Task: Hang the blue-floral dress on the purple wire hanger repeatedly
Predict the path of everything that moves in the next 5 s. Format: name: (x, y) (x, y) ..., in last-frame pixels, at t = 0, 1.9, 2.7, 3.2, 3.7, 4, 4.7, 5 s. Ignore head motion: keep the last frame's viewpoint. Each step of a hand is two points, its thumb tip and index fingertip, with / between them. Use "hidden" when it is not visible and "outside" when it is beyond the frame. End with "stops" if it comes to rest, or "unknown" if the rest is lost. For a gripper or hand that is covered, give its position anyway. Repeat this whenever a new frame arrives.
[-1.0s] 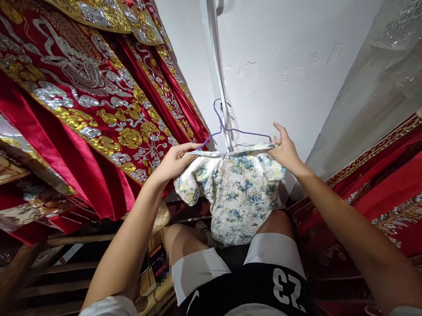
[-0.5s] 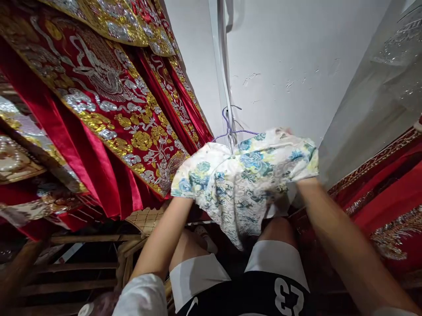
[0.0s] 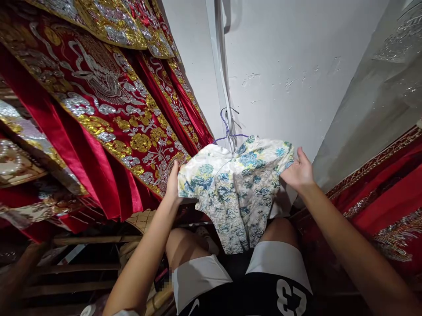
blue-floral dress: (237, 189) (226, 176) (225, 190) (225, 192) (220, 192) (224, 189) (235, 188) (240, 187)
purple wire hanger: (231, 139) (246, 122) (230, 146) stops
right hand: (289, 145)/(268, 146) (261, 157)/(268, 129) (227, 210)/(229, 219) (234, 211)/(238, 224) (240, 214)/(243, 224) (238, 213)/(240, 223) (243, 148)/(243, 159) (241, 161)/(238, 171)

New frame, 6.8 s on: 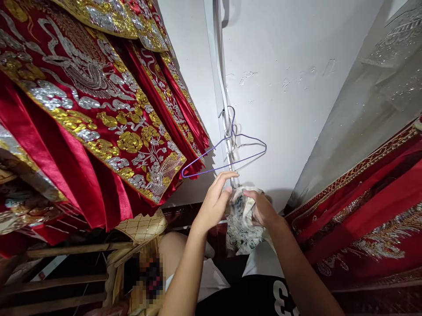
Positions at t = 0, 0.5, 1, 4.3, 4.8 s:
blue-floral dress: (251, 213) (271, 225) (243, 205) (207, 190) (227, 202)
left hand: (233, 186)/(241, 178) (242, 220)/(244, 211) (229, 203)/(228, 197) unknown

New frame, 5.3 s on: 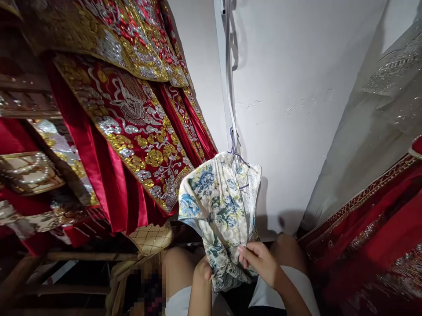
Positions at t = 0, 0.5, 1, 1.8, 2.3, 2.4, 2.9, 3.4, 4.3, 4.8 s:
blue-floral dress: (221, 215) (231, 212) (232, 203) (238, 204) (244, 207) (242, 206) (246, 201) (257, 230) (248, 233) (234, 222)
right hand: (237, 245)/(240, 263) (241, 245)/(242, 258) (243, 247)/(244, 258) (244, 174)/(241, 183) (240, 177)/(239, 186) (238, 180)/(239, 189) (247, 221)/(247, 232) (248, 239)/(250, 250) (254, 196)/(243, 186) (265, 194)/(250, 189)

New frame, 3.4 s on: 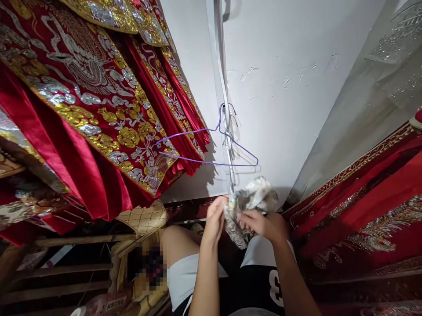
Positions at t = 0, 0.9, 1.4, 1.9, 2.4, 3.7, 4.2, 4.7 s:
blue-floral dress: (247, 207) (239, 211) (226, 201) (228, 195) (245, 191) (238, 178) (178, 237) (232, 176)
purple wire hanger: (212, 147) (212, 147) (212, 147) (233, 148) (232, 141) (210, 124) (170, 195) (254, 125)
left hand: (226, 202)/(228, 208) (220, 219)/(207, 226) (199, 188)/(191, 197) (198, 159)/(198, 158) (201, 155)/(204, 156) (189, 139)/(187, 147) (207, 165)/(200, 154) (200, 187)/(209, 184)
right hand: (238, 215)/(241, 224) (246, 176)/(235, 166) (256, 174)/(242, 170) (252, 175)/(239, 170) (274, 148)/(271, 135) (280, 143)/(257, 158) (226, 192)/(216, 161) (268, 158)/(274, 145)

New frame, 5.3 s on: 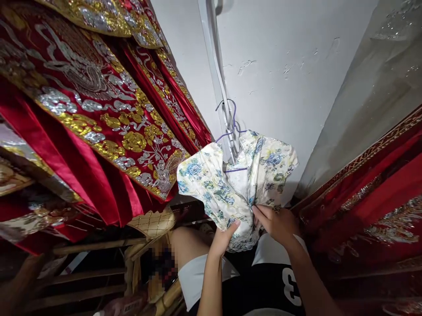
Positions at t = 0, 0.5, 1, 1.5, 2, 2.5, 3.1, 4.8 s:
blue-floral dress: (236, 188) (234, 185) (233, 179) (239, 172) (242, 172) (238, 174) (233, 180) (240, 178)
left hand: (238, 221)/(233, 208) (244, 224)/(238, 211) (241, 219)/(224, 205) (243, 185)/(239, 184) (237, 177)/(236, 179) (238, 192)/(236, 196) (246, 219)/(241, 214) unknown
right hand: (252, 209)/(254, 222) (246, 208)/(256, 218) (245, 214)/(249, 224) (247, 207)/(249, 216) (245, 214)/(246, 221) (244, 209)/(245, 217) (244, 206)/(251, 220) (242, 197)/(244, 207)

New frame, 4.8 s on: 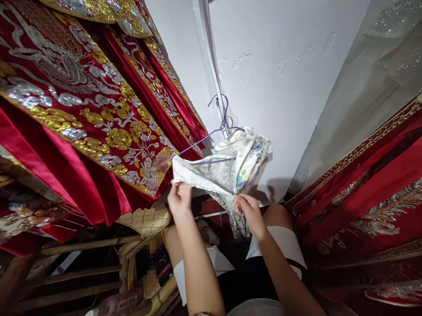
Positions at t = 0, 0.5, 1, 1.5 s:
blue-floral dress: (234, 176) (237, 213) (237, 216) (227, 200)
right hand: (236, 194)/(238, 204) (239, 198)/(236, 209) (233, 197)/(229, 188) (242, 155)/(250, 161)

